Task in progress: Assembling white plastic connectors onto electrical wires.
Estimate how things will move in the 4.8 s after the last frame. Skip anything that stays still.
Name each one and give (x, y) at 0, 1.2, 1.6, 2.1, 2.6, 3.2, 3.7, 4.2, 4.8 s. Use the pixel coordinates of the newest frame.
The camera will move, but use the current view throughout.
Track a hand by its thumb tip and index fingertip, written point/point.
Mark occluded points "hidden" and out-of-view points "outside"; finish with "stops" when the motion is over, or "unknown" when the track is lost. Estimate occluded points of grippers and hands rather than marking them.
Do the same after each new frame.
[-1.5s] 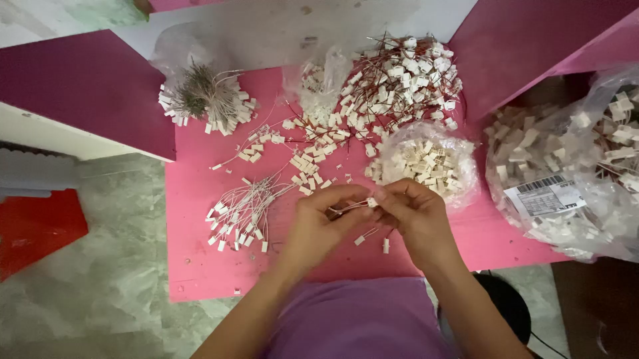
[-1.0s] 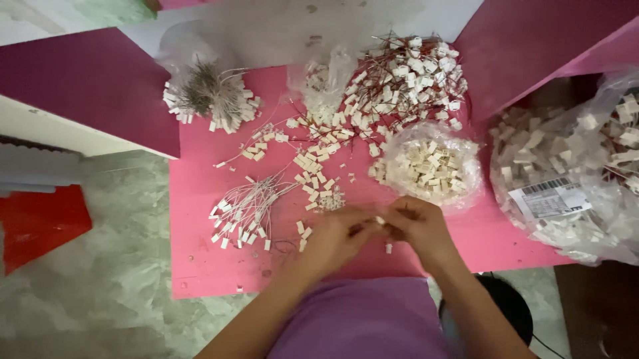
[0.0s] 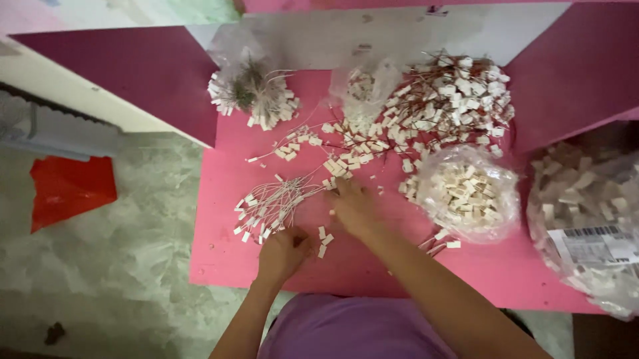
handful of white connector housings: hidden (360, 205) (381, 223) (394, 221) (418, 218) (458, 213) (462, 214) (467, 229) (446, 237)
red wire pair with white plug: hidden hidden (346, 155) (370, 176) (371, 208) (401, 202) (408, 203) (412, 216) (393, 232)
left hand: (311, 240)/(307, 237) (340, 163)/(343, 156) (345, 156)/(340, 156) (364, 177)/(368, 175) (387, 181)/(388, 182) (400, 204)/(396, 204) (402, 208)/(398, 209) (411, 218)/(405, 220) (405, 228)/(401, 228)
right hand: (336, 217)/(328, 194) (373, 188)/(362, 186) (374, 199)/(369, 199) (375, 192)/(367, 196) (406, 208)/(398, 195) (425, 196)/(417, 195) (429, 196)/(421, 200) (440, 207)/(423, 214) (463, 220)/(436, 201)

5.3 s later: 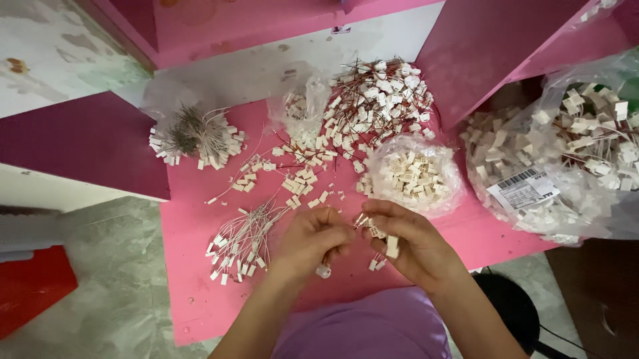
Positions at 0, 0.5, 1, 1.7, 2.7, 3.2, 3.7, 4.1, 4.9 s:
handful of white connector housings: (388, 243) (375, 250) (388, 256) (384, 223) (391, 228) (393, 237) (394, 246) (395, 255) hidden
red wire pair with white plug: (342, 240) (342, 245) (337, 254) (344, 246) (347, 242) (358, 252) (343, 258) (352, 242) (334, 242)
white connector housing: (367, 221) (369, 236) (357, 236) (355, 230) (369, 233) (375, 244) (362, 244) (365, 233) (360, 239)
left hand: (349, 232)/(347, 235) (349, 232)/(351, 236) (342, 249)/(342, 249) (346, 251)/(334, 254) (339, 233)/(340, 233) (342, 237)/(336, 236) (351, 234)/(355, 224) (357, 240)/(358, 227) (271, 251)/(268, 235)
right hand: (379, 221)/(367, 209) (370, 223)/(360, 219) (363, 226)/(350, 225) (365, 221)/(357, 218) (373, 229)/(365, 228) (376, 233)/(374, 240) (364, 233)/(356, 239) (374, 226)/(375, 229) (364, 236)/(363, 236)

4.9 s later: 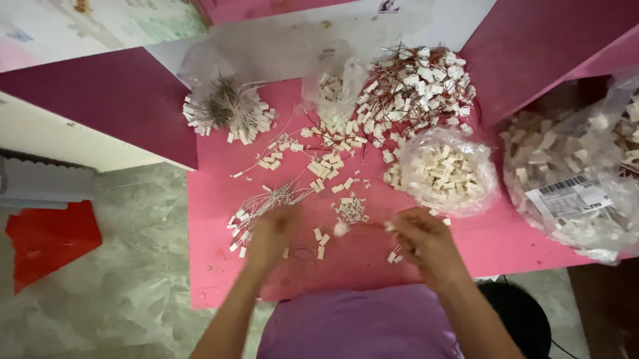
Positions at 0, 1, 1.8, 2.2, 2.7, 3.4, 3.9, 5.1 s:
handful of white connector housings: hidden hidden (368, 251) (408, 211) (415, 212) (414, 220) (402, 223) (407, 251)
red wire pair with white plug: (362, 225) (306, 273) (335, 286) (362, 241) (361, 239) (368, 229) hidden (361, 254)
white connector housing: (389, 226) (321, 256) (349, 271) (380, 227) (384, 223) (378, 222) hidden (384, 237)
white wire pair with white plug: hidden (309, 221) (323, 225) (333, 254) (317, 270) (323, 276) (322, 275) (330, 283)
left hand: (296, 226)/(295, 210) (307, 229)/(309, 232) (317, 187)/(325, 184) (359, 223)/(366, 226) (357, 231)/(355, 240) (363, 237)/(356, 247) (368, 232)/(366, 241) (373, 223)/(374, 216)
right hand: (394, 224)/(393, 224) (315, 241)/(311, 242) (339, 251)/(334, 252) (376, 207)/(370, 212) (390, 203)/(381, 214) (379, 208)/(375, 208) (371, 210)/(369, 211) (387, 221)/(383, 227)

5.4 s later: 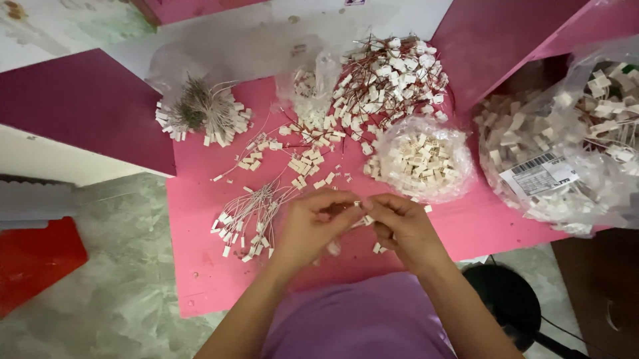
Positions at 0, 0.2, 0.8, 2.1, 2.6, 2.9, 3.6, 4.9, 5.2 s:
handful of white connector housings: (395, 221) (398, 207) (407, 206) hidden hidden hidden hidden hidden hidden
red wire pair with white plug: (348, 232) (352, 219) (357, 216) hidden hidden hidden hidden hidden hidden
white wire pair with white plug: (319, 253) (341, 223) (339, 225) hidden hidden hidden hidden hidden hidden
bunch of red wires with white plugs: (358, 91) (358, 91) (358, 91) (350, 75) (369, 69) (370, 55) (341, 112) (326, 125) (326, 125)
red wire pair with white plug: hidden hidden hidden hidden hidden hidden hidden (357, 164) (355, 186)
left hand: (356, 215)/(360, 203) (359, 218)/(362, 202) (360, 220)/(364, 202) (352, 119)/(363, 96) (365, 101)/(381, 89) (364, 72)/(376, 67) (310, 149)/(340, 135) (359, 159)/(362, 164) (349, 149)/(358, 148)
right hand: (370, 205)/(364, 209) (377, 199)/(376, 202) (384, 198)/(383, 204) (415, 207)/(410, 212) (433, 212)/(423, 229) (434, 204)/(427, 216) (489, 169)/(470, 172) (360, 168)/(357, 181) (353, 192)/(356, 210)

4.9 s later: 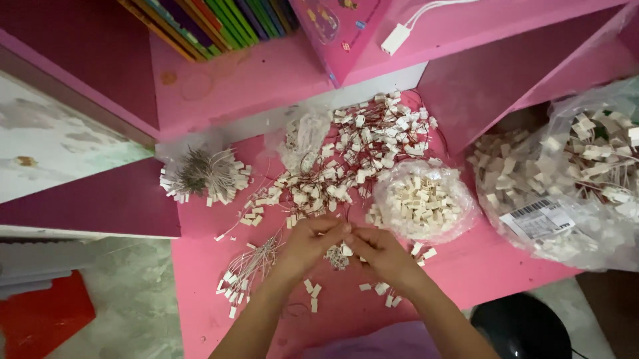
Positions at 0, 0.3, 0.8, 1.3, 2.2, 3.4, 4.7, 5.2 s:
handful of white connector housings: hidden hidden (414, 290) (428, 283) (415, 276) (406, 302) (400, 308) (391, 314)
red wire pair with white plug: (346, 234) (342, 263) (344, 286) (358, 297) (373, 271) (351, 296) (343, 297) (344, 297)
white connector housing: hidden hidden hidden hidden hidden (379, 256) (375, 261) (366, 269)
left hand: (347, 232)/(351, 234) (334, 229)/(344, 225) (345, 248)/(357, 252) (356, 264)/(367, 262) (370, 292)/(371, 288) (356, 290)/(356, 298) (348, 285)/(351, 296) (353, 281)/(359, 288)
right hand: (349, 239)/(348, 251) (342, 268)/(347, 285) (379, 284)/(369, 259) (394, 273)/(391, 269) (384, 269)/(374, 265) (390, 266)/(379, 244) (387, 268)/(377, 247) (375, 274)/(366, 255)

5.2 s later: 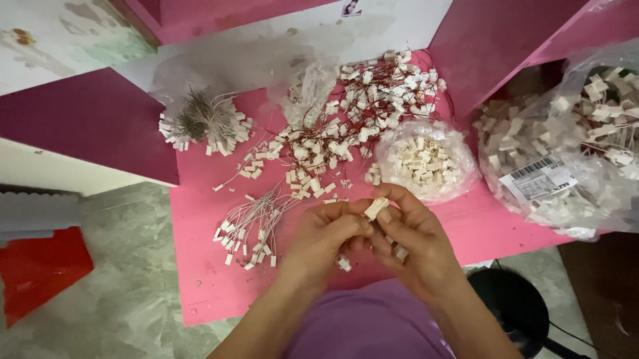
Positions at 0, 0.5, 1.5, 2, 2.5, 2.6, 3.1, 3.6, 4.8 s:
handful of white connector housings: (400, 252) (408, 246) (395, 229) hidden hidden hidden hidden hidden hidden
red wire pair with white plug: (351, 237) (361, 231) (354, 224) (368, 216) (350, 233) (344, 235) (349, 220) (346, 217) (361, 222)
white connector housing: (376, 208) (369, 224) (364, 219) (392, 211) (364, 224) (355, 226) (362, 216) (364, 208) (381, 211)
left hand: (361, 223)/(366, 230) (359, 235)/(359, 240) (354, 222)/(346, 224) (334, 224)/(331, 220) (321, 209)/(322, 206) (325, 208)/(324, 206) (351, 213)/(348, 199) (355, 220)/(353, 205) (256, 249)/(254, 249)
right hand: (386, 213)/(376, 195) (382, 214)/(368, 213) (374, 215)/(362, 213) (397, 201)/(394, 208) (365, 211)/(361, 218) (352, 213)/(351, 222) (361, 205)/(355, 212) (376, 199)/(370, 201) (383, 196)/(381, 208)

